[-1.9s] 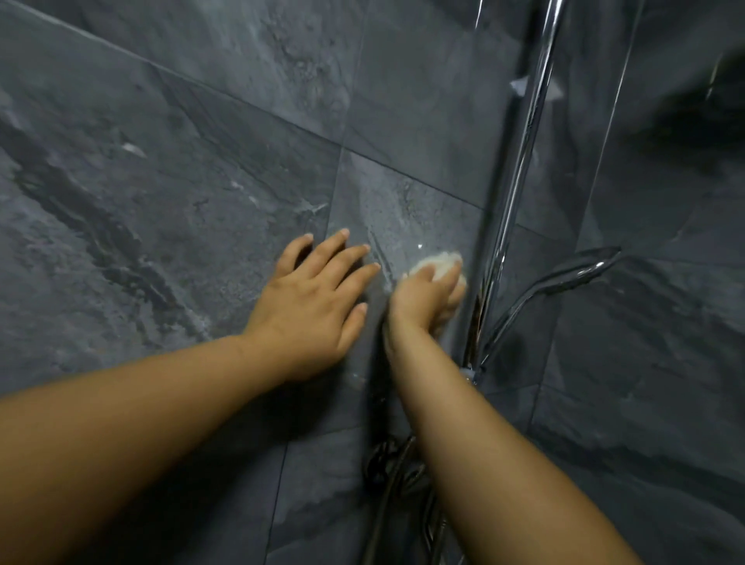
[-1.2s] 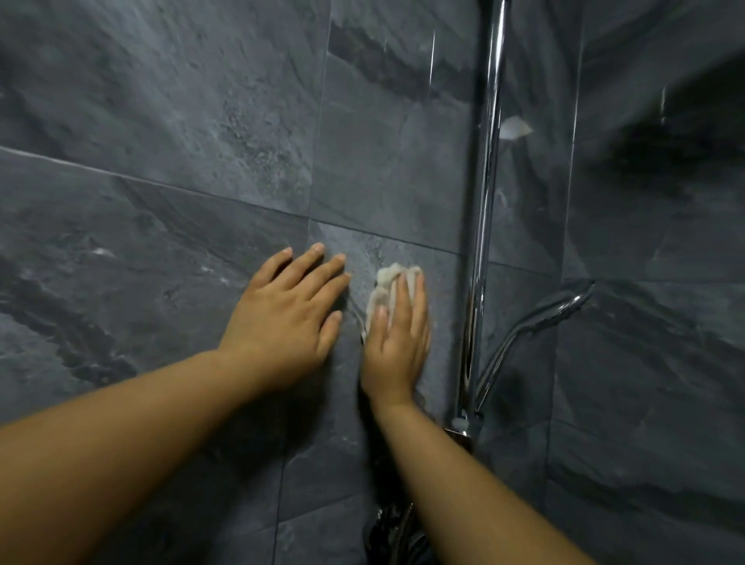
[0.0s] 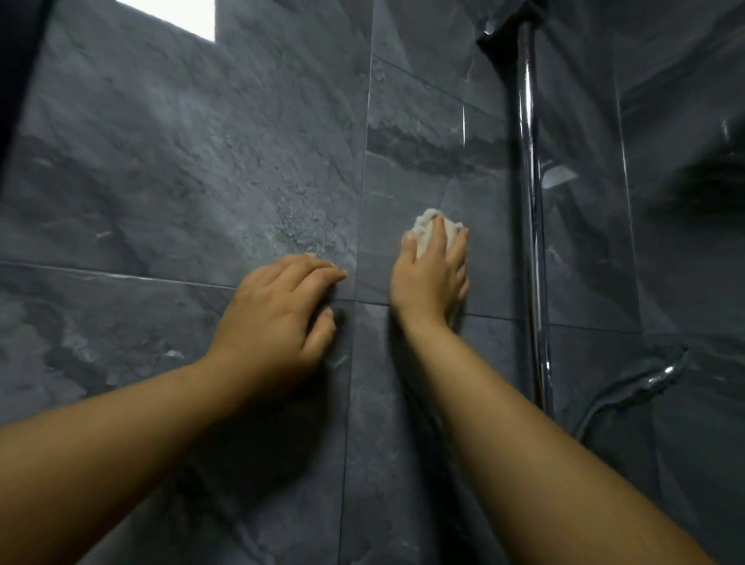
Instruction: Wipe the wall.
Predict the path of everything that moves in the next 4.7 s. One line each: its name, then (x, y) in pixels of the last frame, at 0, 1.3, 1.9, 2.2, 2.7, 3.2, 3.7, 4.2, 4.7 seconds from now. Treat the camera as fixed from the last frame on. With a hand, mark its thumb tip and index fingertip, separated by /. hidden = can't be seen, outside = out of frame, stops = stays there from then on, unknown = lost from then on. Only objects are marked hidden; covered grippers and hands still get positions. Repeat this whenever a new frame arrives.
small off-white towel: (436, 235) (160, 103) outside (178, 205) (351, 101) (382, 47) outside (436, 162) (455, 93)
left hand: (331, 307)/(332, 279) (79, 112)/(50, 63) (63, 104)/(34, 37) (72, 117)/(67, 90) (227, 124)/(219, 107) (266, 79)/(257, 40) (268, 108)/(260, 66) (417, 163)/(411, 118) (424, 148)/(419, 131)
right hand: (410, 234)/(435, 212) (115, 109)/(119, 62) outside (108, 264)/(88, 198) (322, 102)/(341, 73) (364, 43)/(367, 22) (311, 0)/outside (429, 170)/(438, 136) (450, 96)/(456, 75)

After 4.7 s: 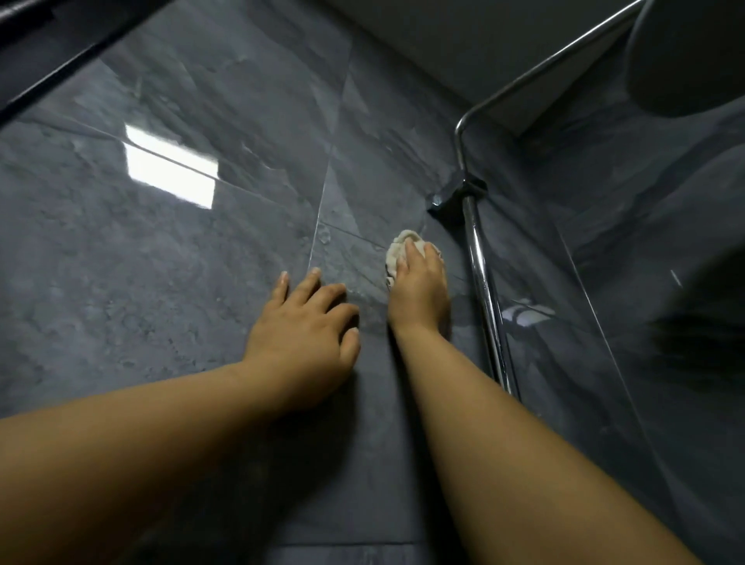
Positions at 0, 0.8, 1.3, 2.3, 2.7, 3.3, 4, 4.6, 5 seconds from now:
small off-white towel: (407, 253) (437, 277) (451, 458) outside outside outside (444, 350) (426, 232) (394, 218)
left hand: (365, 312)/(366, 291) (378, 340)/(383, 324) (405, 453)/(402, 426) outside/(387, 479) outside/(362, 533) outside/(367, 544) (343, 373)/(352, 334) (367, 299)/(374, 275) (365, 299)/(373, 271)
right hand: (402, 256)/(407, 237) (417, 275)/(449, 265) (415, 459)/(468, 438) outside outside outside (424, 349)/(457, 335) (410, 230)/(431, 220) (381, 228)/(394, 202)

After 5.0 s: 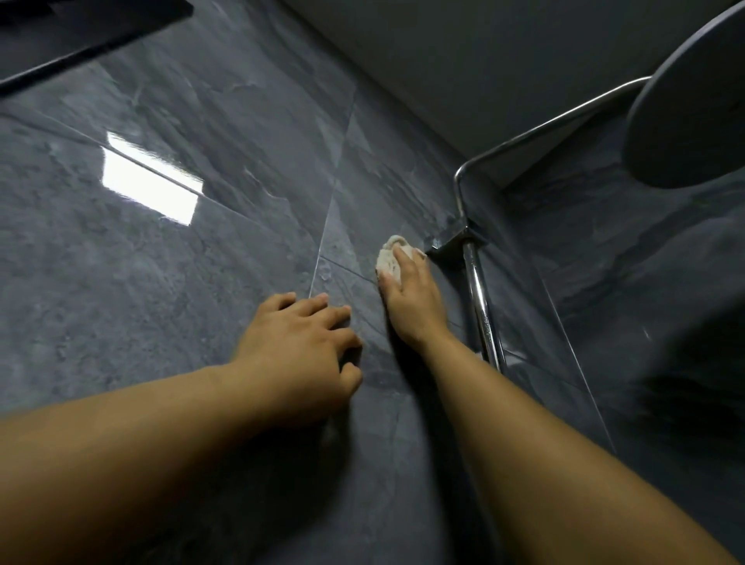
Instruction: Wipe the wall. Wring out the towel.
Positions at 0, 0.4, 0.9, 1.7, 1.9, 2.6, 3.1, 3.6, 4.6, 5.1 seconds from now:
small off-white towel: (396, 259) (342, 225) (130, 210) (169, 318) (294, 252) outside hidden hidden hidden hidden
left hand: (369, 349)/(376, 316) (275, 287)/(283, 289) outside (95, 473)/(118, 370) (138, 523)/(170, 414) unknown
right hand: (382, 268)/(395, 243) (325, 225)/(339, 206) (75, 235)/(109, 180) (122, 388)/(148, 309) (269, 266)/(288, 229) outside unknown

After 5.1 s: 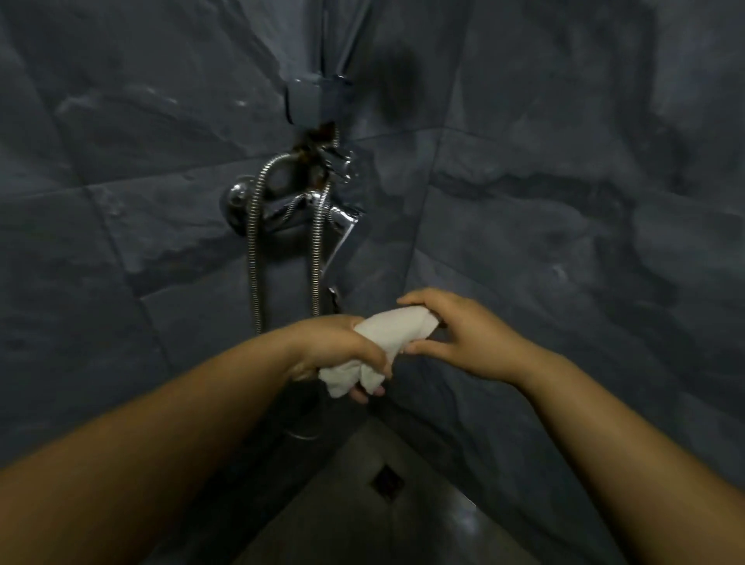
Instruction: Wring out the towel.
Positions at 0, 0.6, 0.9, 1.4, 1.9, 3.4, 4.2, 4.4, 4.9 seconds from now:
small off-white towel: (378, 344) (507, 334) (505, 320) (498, 300) (492, 285) (510, 285) (511, 299) (512, 304) (550, 314)
left hand: (392, 372)/(395, 363) (526, 362)/(494, 332) (534, 327)/(526, 335) (514, 321)/(499, 315) (493, 287)/(483, 266) (513, 298)/(500, 287) (482, 315)/(495, 290) (505, 313)/(509, 284) (542, 279)/(551, 312)
right hand: (402, 352)/(394, 299) (511, 344)/(525, 336) (510, 336)/(504, 278) (508, 312)/(501, 291) (495, 285)/(487, 275) (514, 279)/(510, 269) (511, 303)/(510, 299) (508, 312)/(506, 301) (582, 321)/(584, 293)

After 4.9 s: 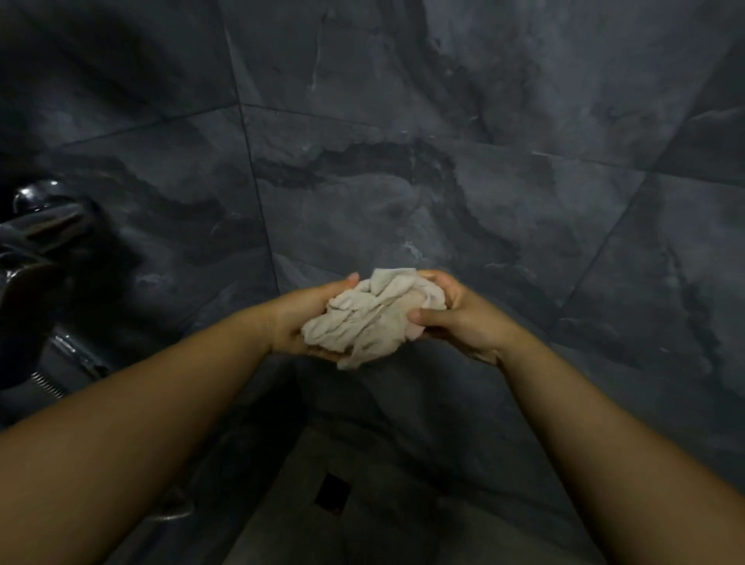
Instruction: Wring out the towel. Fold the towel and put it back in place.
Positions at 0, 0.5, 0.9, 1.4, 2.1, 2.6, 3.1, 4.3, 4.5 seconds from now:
small off-white towel: (375, 315) (456, 394) (653, 484) outside hidden hidden outside hidden hidden
left hand: (357, 276)/(379, 310) (427, 356)/(439, 362) (689, 414)/(648, 419) outside outside outside outside unknown
right hand: (408, 316)/(404, 282) (497, 385)/(500, 349) (737, 434)/(740, 398) outside unknown

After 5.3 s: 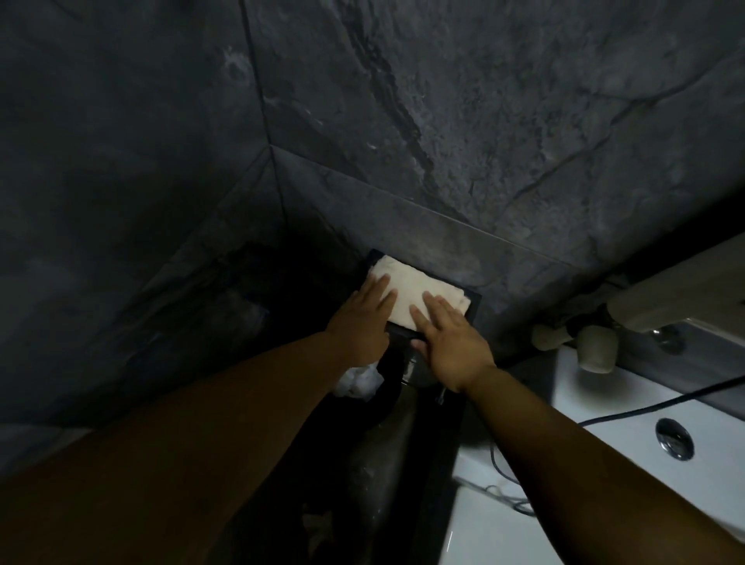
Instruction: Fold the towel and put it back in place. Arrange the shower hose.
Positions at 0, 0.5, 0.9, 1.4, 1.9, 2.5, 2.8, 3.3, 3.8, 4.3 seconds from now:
small off-white towel: (419, 294) (396, 305) (396, 305) hidden hidden hidden hidden hidden hidden hidden
left hand: (385, 325)/(394, 283) (270, 355)/(268, 326) unknown
right hand: (412, 334)/(413, 297) (302, 385)/(305, 358) unknown

